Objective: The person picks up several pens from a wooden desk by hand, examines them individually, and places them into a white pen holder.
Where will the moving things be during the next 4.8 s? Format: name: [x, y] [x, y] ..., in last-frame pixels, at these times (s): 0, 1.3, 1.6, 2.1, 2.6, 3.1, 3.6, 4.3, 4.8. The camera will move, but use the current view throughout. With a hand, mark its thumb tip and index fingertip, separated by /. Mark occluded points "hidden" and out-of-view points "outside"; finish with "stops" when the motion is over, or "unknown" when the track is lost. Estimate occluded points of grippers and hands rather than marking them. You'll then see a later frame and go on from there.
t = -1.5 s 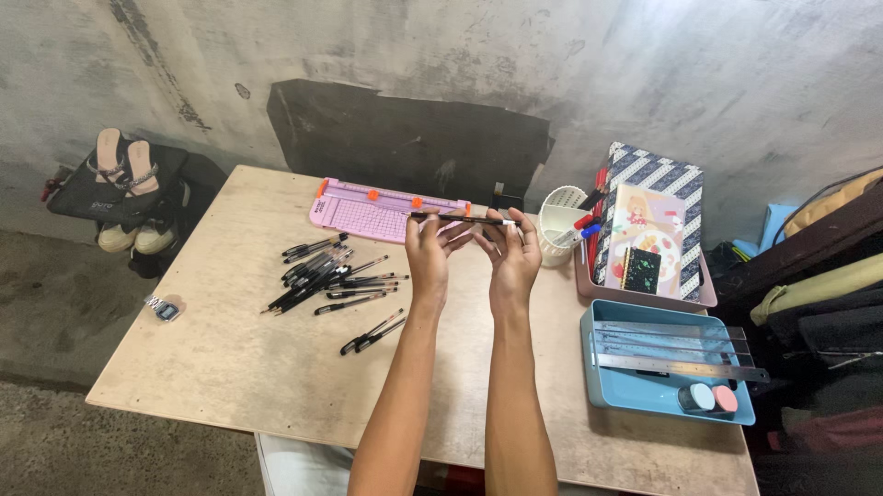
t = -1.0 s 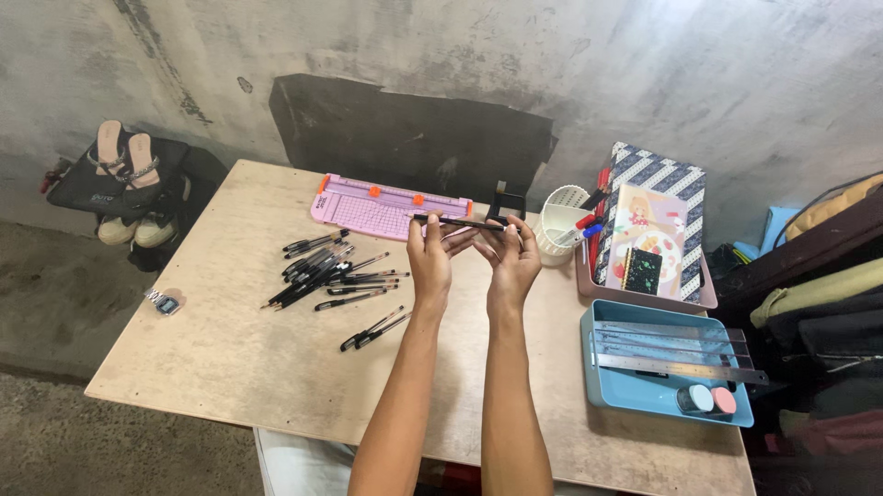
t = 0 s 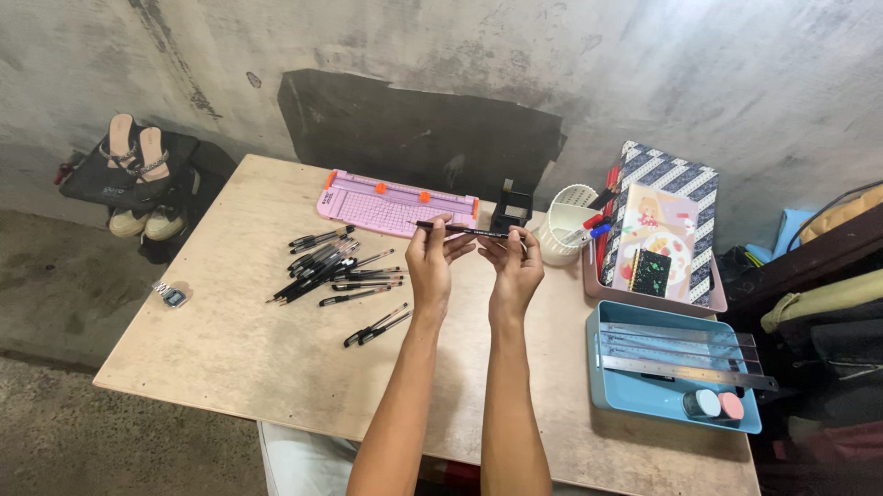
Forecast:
black pencil with white end: [465, 230] [467, 229] [470, 227] [474, 228] [472, 227] [473, 228] [502, 225] [610, 170] [598, 183]
left hand: [436, 222]/[452, 217] [438, 219]/[451, 216] [449, 221]/[456, 219] [446, 218]/[460, 218] [439, 218]/[462, 219] [454, 217]/[467, 220] [500, 219]/[495, 215] [601, 180]/[598, 175] [574, 179]/[580, 164]
right hand: [515, 234]/[510, 227] [518, 234]/[527, 222] [520, 235]/[520, 225] [523, 235]/[519, 226] [524, 238]/[526, 226] [514, 231]/[519, 225] [562, 240]/[548, 228] [629, 157]/[633, 153] [606, 171]/[609, 167]

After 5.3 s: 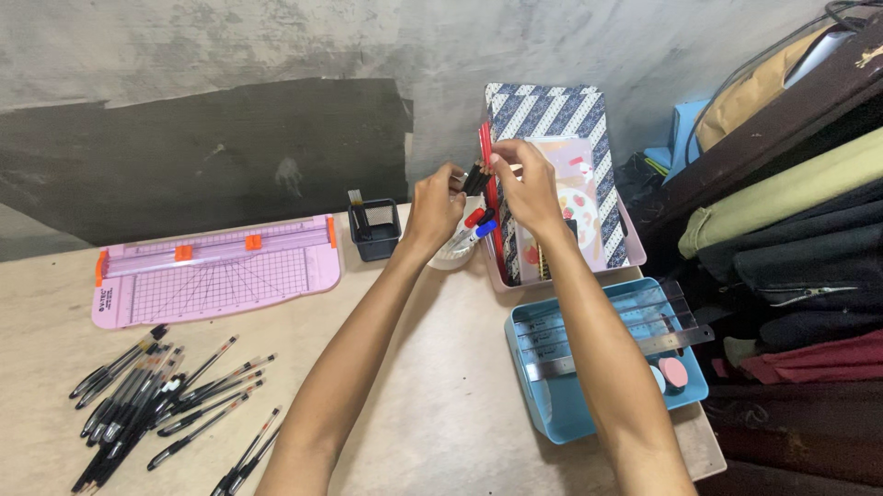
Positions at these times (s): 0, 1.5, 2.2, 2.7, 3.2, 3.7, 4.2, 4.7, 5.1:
black pencil with white end: hidden [127, 437] [89, 446] [84, 381] [301, 326] [336, 333] [307, 338] stops
left hand: [461, 194]/[460, 175] [116, 456]/[114, 453] [74, 472]/[64, 467] [2, 433]/[3, 422] [215, 352]/[258, 321] [340, 335]/[307, 323] [242, 360]/[280, 338] [308, 351]/[284, 342] [240, 364]/[284, 339]
right hand: [493, 157]/[494, 147] [153, 427]/[142, 421] [130, 426]/[114, 421] [158, 343]/[162, 327] [370, 318]/[378, 288] [385, 322]/[403, 301] [387, 329]/[397, 300] [351, 340]/[371, 311] [386, 331]/[383, 307]

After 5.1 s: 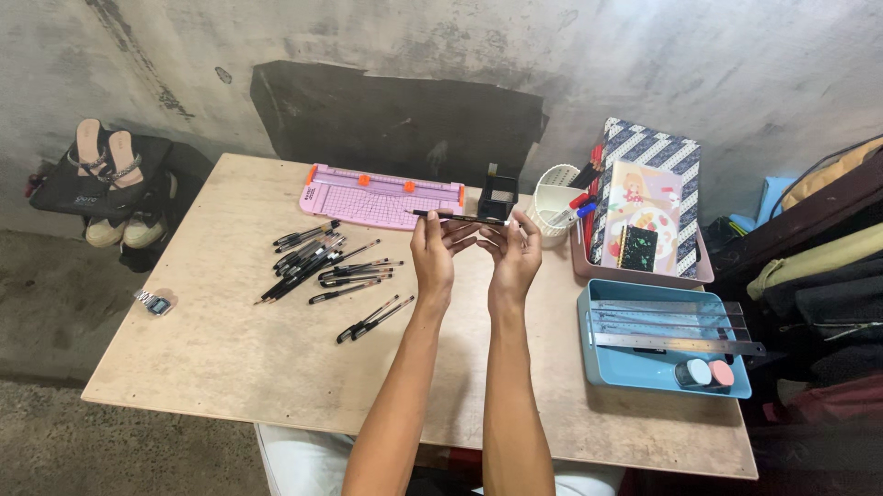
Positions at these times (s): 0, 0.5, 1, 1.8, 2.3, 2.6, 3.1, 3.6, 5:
black pencil with white end: [462, 218] [457, 221] [461, 221] [460, 220] [462, 218] [461, 220] [463, 216] [497, 198] [583, 166]
left hand: [429, 212]/[451, 211] [460, 221]/[442, 213] [428, 214]/[445, 213] [444, 214]/[446, 213] [430, 213]/[443, 209] [461, 218]/[444, 207] [429, 209]/[450, 205] [511, 210]/[504, 207] [572, 167]/[574, 157]
right hand: [516, 224]/[514, 213] [502, 227]/[505, 214] [517, 225]/[515, 211] [495, 221]/[504, 211] [513, 222]/[518, 207] [506, 222]/[508, 214] [520, 220]/[512, 208] [547, 225]/[542, 223] [589, 158]/[594, 150]

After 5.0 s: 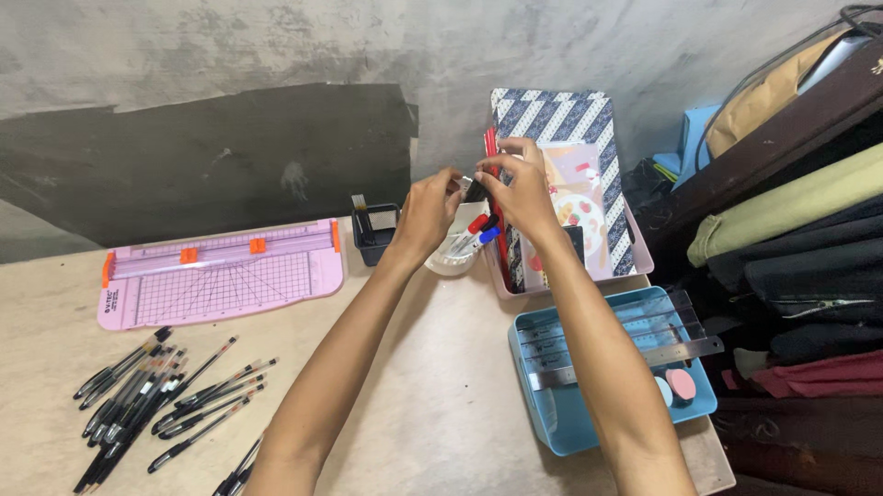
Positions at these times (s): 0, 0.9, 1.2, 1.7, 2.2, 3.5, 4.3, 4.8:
black pencil with white end: hidden hidden hidden hidden hidden [81, 428] [287, 349] [331, 340]
left hand: [460, 193]/[459, 178] [469, 201]/[465, 189] [451, 204]/[450, 186] [303, 286]/[293, 270] [68, 431]/[55, 424] [78, 443]/[75, 430] [223, 354]/[258, 331] [335, 348]/[324, 322]
right hand: [479, 176]/[482, 165] [487, 194]/[491, 173] [505, 194]/[510, 171] [354, 251]/[348, 238] [158, 372]/[146, 365] [118, 414]/[106, 409] [331, 353]/[358, 300] [386, 335]/[418, 282]

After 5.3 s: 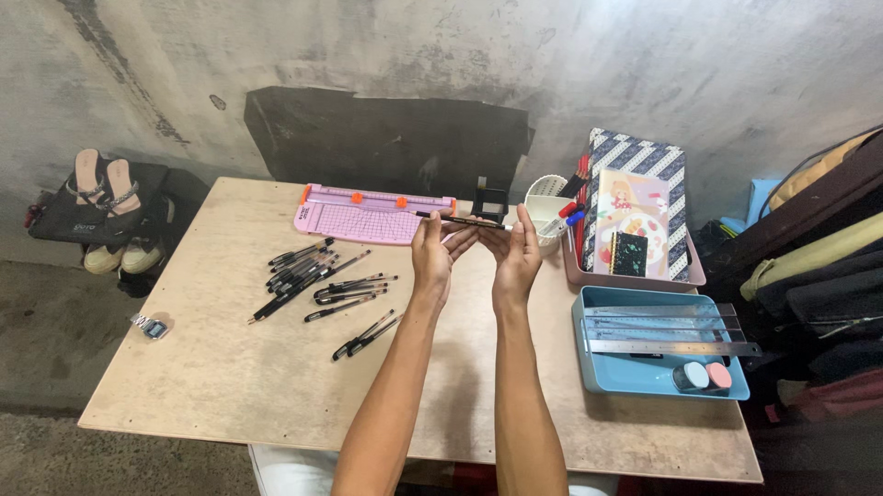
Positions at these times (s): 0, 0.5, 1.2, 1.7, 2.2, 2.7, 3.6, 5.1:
left hand: [431, 212]/[452, 210] [449, 217]/[449, 216] [415, 215]/[439, 211] [463, 225]/[444, 218] [421, 216]/[440, 212] [456, 226]/[437, 217] [426, 217]/[426, 210] [463, 229]/[439, 221]
right hand: [519, 224]/[518, 205] [518, 229]/[506, 218] [513, 227]/[504, 214] [487, 226]/[500, 220] [511, 225]/[515, 215] [495, 231]/[501, 220] [506, 231]/[510, 217] [476, 229]/[497, 227]

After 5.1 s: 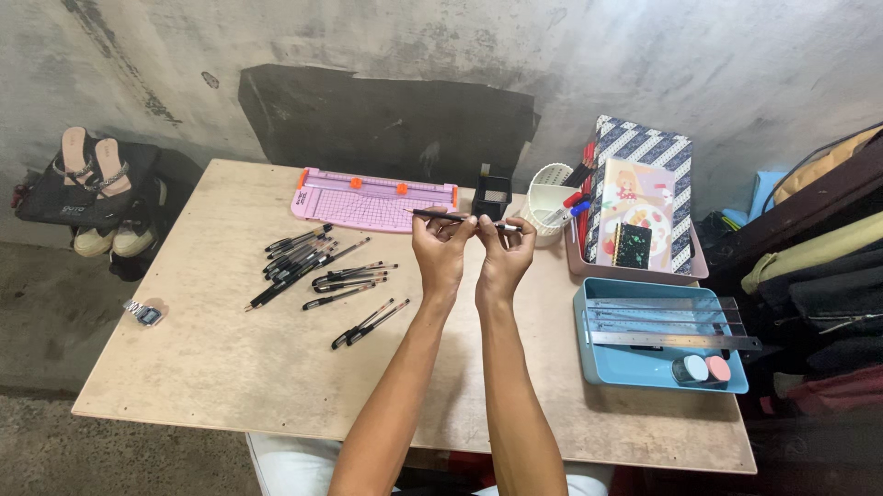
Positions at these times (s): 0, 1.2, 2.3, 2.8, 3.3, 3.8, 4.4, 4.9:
black pencil with white end: [464, 219] [461, 216] [582, 185] [587, 147] [576, 166] hidden hidden hidden
left hand: [473, 219]/[447, 210] [430, 208]/[451, 204] [578, 200]/[573, 195] [581, 154]/[577, 137] [569, 168]/[570, 158] [561, 176]/[561, 164] [381, 208]/[376, 198] [253, 291]/[246, 280]
right hand: [485, 219]/[507, 218] [518, 219]/[508, 210] [593, 191]/[600, 175] [601, 134]/[607, 128] [581, 160]/[588, 149] [587, 164]/[598, 144] [416, 190]/[414, 175] [286, 277]/[280, 271]

